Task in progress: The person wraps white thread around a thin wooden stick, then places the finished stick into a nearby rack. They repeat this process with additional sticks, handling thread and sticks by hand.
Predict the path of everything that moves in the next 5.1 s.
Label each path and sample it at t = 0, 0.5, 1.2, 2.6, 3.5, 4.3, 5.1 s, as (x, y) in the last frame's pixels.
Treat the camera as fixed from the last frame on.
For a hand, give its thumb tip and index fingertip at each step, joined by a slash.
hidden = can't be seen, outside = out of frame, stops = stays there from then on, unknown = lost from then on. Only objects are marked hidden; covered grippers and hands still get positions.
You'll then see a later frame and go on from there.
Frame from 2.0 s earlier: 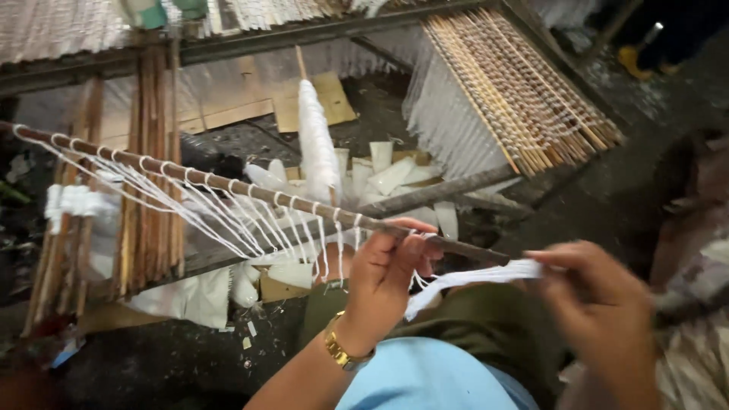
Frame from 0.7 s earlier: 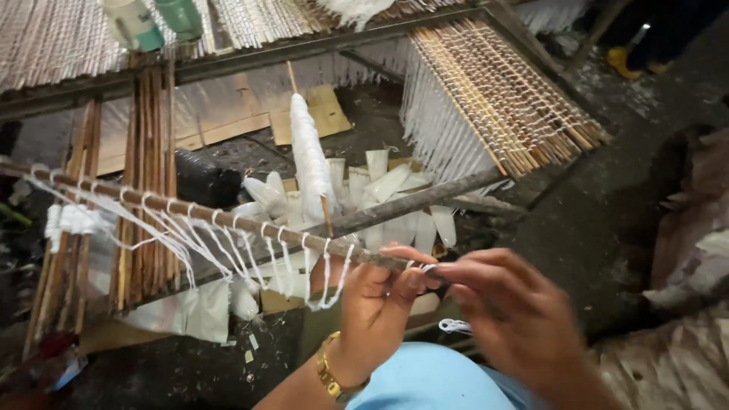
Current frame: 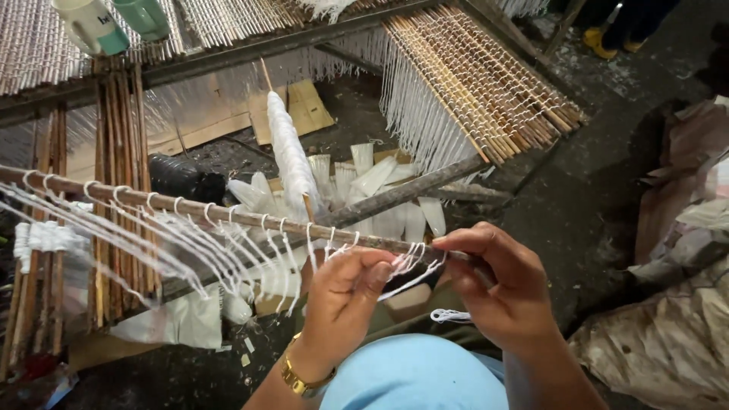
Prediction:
dark wooden stick with spaced thread loops: (233, 215) (223, 212) (216, 178) (408, 84) (432, 84) (436, 89) (436, 89)
left hand: (381, 266)/(395, 262) (396, 271)/(388, 265) (363, 240)/(383, 259) (351, 277)/(361, 285) (346, 283)/(354, 291) (356, 289)/(362, 295) (350, 289)/(356, 294)
right hand: (451, 263)/(440, 246) (450, 268)/(426, 243) (460, 246)/(444, 227) (458, 154)/(450, 135) (473, 148)/(468, 138) (513, 178)/(511, 169) (503, 155)/(497, 144)

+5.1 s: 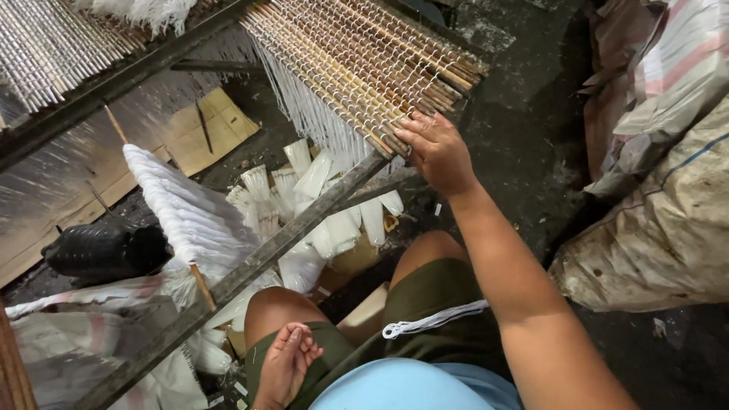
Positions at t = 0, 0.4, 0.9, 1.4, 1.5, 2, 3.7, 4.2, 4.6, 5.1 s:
thin bundle of white thread loops: (436, 320) (436, 320) (436, 320) (436, 320) (436, 320) (436, 321) (114, 408) (72, 398) outside outside
stick packed with white thread bundles: (163, 205) (163, 205) (163, 205) (163, 205) (163, 205) (163, 205) (245, 225) (293, 314) (274, 330) (292, 332)
left hand: (298, 331)/(307, 332) (299, 330)/(307, 331) (298, 330)/(307, 331) (343, 329)/(344, 334) (367, 342)/(369, 334) (395, 332)/(394, 328) (3, 407)/(26, 391) outside outside outside/(74, 389)
right hand: (407, 142)/(396, 132) (399, 157)/(385, 144) (396, 164)/(378, 150) (399, 224)/(390, 220) (414, 257)/(410, 246) (410, 259)/(410, 247) (442, 245)/(434, 222) (468, 275)/(452, 264) (465, 275)/(449, 264) (475, 282)/(459, 271)

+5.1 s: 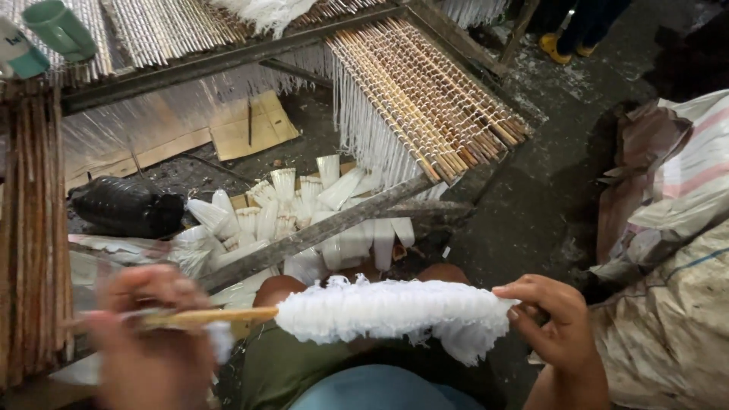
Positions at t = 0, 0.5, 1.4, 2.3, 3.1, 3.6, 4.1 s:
stick packed with white thread bundles: (330, 310) (327, 328) (311, 303) (209, 73) (212, 180) stops
thick bundle of white thread loops: hidden (255, 341) (140, 321) (327, 366) (253, 370) stops
bunch of bare wooden sticks: hidden hidden hidden (25, 232) (25, 232) (65, 227) (59, 207)
left hand: (135, 310)/(163, 292) (291, 344)/(286, 327) (97, 308)/(49, 312) (343, 366)/(342, 356) (331, 370)/(325, 377) unknown
right hand: (509, 305)/(495, 293) (505, 316)/(491, 303) (478, 308)/(465, 297) (291, 171)/(288, 141) (50, 306)/(77, 235) (58, 298)/(88, 270) (53, 286)/(77, 267)

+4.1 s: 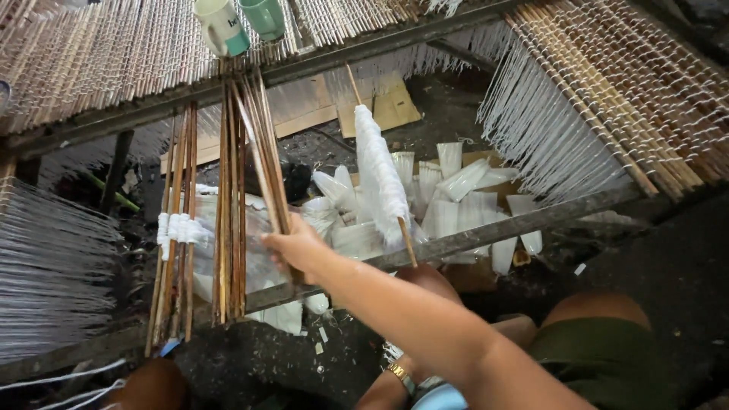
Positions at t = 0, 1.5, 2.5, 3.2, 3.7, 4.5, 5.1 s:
thick bundle of white thread loops: (393, 352) (461, 279) (428, 267) (531, 292) (555, 291) (493, 298) (635, 355)
bunch of bare wooden sticks: (268, 171) (711, 112) stops
light brown wooden stick: hidden outside outside (696, 404) outside (645, 291) (498, 294)
left hand: (482, 398)/(474, 390) (429, 226)/(434, 228) (391, 224)/(398, 221) (525, 266)/(515, 255) (555, 292)/(544, 275) (402, 257)/(415, 247) (421, 276)/(436, 260)
right hand: (260, 239)/(273, 225) outside outside (611, 351)/(638, 361) (621, 339)/(650, 345) outside (693, 364)/(684, 358)

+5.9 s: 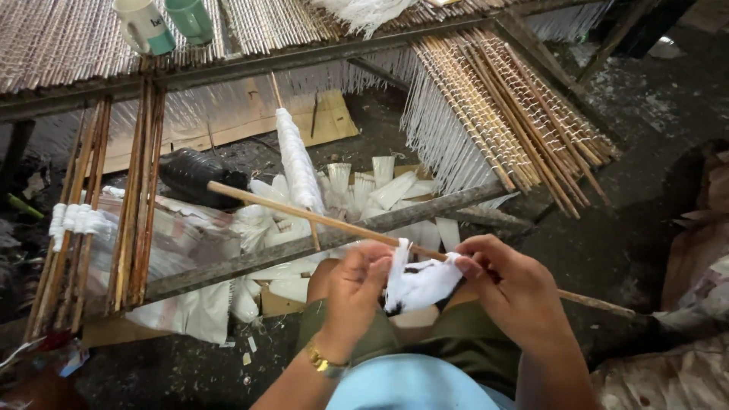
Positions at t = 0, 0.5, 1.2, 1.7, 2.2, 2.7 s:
thick bundle of white thread loops: (421, 280) (427, 295) (436, 297) (434, 285) stops
light brown wooden stick: (421, 251) (411, 261) (370, 255) (407, 244) (368, 246) (399, 251)
left hand: (390, 262)/(393, 253) (431, 285)/(434, 283) (424, 282)/(431, 274) (378, 259)/(389, 258) (426, 283)/(407, 279) (408, 273)/(411, 277)
right hand: (457, 263)/(455, 259) (445, 269)/(453, 259) (452, 267)/(436, 269) (448, 269)/(450, 262) (454, 272)/(439, 261) (445, 273)/(444, 260)

